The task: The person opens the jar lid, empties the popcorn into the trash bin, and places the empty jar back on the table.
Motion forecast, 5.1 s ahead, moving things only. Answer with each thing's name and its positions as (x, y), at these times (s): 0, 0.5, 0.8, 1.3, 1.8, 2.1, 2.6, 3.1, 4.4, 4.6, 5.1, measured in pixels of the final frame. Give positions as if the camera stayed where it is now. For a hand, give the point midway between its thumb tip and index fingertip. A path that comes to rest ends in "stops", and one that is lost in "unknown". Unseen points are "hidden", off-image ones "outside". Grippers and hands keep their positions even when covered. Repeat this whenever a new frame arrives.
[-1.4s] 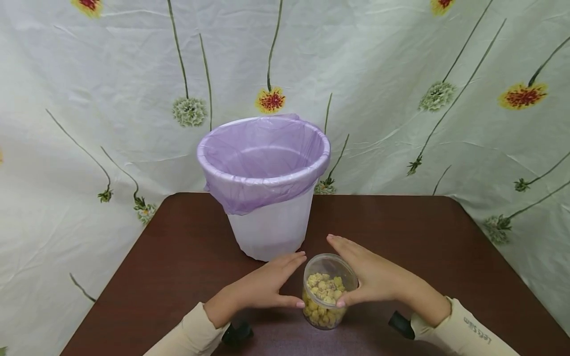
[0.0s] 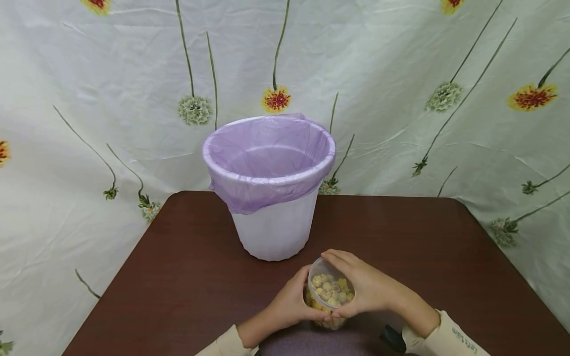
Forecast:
clear plastic jar: (329, 296) (330, 296) (329, 295) (325, 288) (321, 281) (321, 281) (321, 283) stops
clear round jar lid: (333, 282) (334, 283) (334, 281) (335, 282) (338, 279) (338, 280) (339, 282) (341, 287) (366, 264) (379, 254) (395, 258)
yellow popcorn: (330, 296) (330, 296) (330, 295) (327, 289) (318, 282) (318, 282) (319, 283) (317, 286) (312, 289) stops
right hand: (315, 281) (314, 281) (317, 279) (320, 281) (319, 273) (318, 277) (320, 281) (320, 288) (348, 260) (362, 250) (380, 255)

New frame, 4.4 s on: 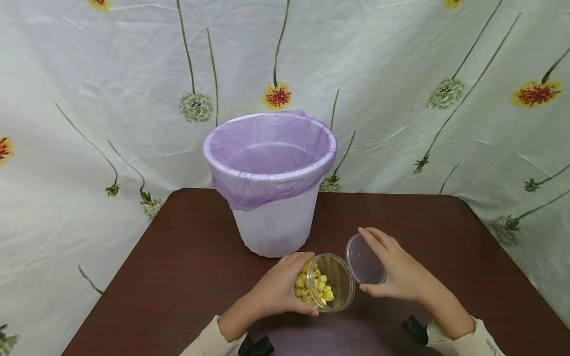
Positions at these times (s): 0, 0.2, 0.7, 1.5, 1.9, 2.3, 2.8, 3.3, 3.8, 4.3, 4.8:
clear plastic jar: (322, 283) (323, 283) (324, 283) (325, 281) (325, 281) (323, 281) (325, 280) (327, 281) (324, 275) (311, 240) (303, 188)
clear round jar lid: (366, 260) (379, 251) (395, 255) (402, 262) stops
yellow popcorn: (313, 286) (313, 286) (314, 286) (316, 285) (316, 285) (313, 285) (315, 284) (317, 284) (315, 278) (307, 249) (300, 203)
left hand: (306, 281) (305, 281) (306, 281) (308, 280) (307, 280) (305, 280) (307, 280) (309, 280) (305, 275) (291, 237) (278, 188)
right hand: (348, 257) (362, 247) (381, 252) (381, 238) (375, 193) (359, 163) (339, 141) (321, 133) (312, 142) stops

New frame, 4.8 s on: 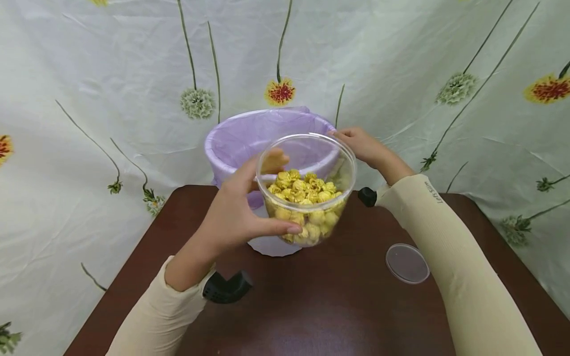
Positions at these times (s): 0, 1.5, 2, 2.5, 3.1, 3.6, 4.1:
clear plastic jar: (305, 190) (267, 76) (258, 80) (246, 76) (247, 62) (238, 59) (257, 81)
yellow popcorn: (303, 203) (259, 94) (264, 101) (268, 112) (276, 169) hidden hidden
left hand: (280, 190) (256, 72) (250, 88) (244, 79) (250, 70) (242, 63) (248, 80)

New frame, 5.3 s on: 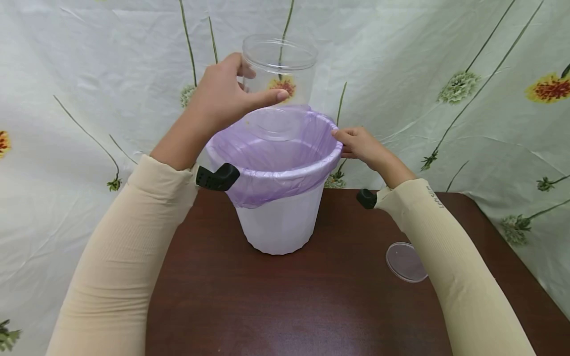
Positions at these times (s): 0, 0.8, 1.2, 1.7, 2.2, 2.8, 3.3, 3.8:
clear plastic jar: (278, 85) (333, 139) (340, 177) (340, 223) (337, 254) (330, 270) (327, 276) (327, 277)
left hand: (257, 88) (305, 136) (317, 169) (317, 213) (316, 250) (312, 266) (309, 272) (308, 272)

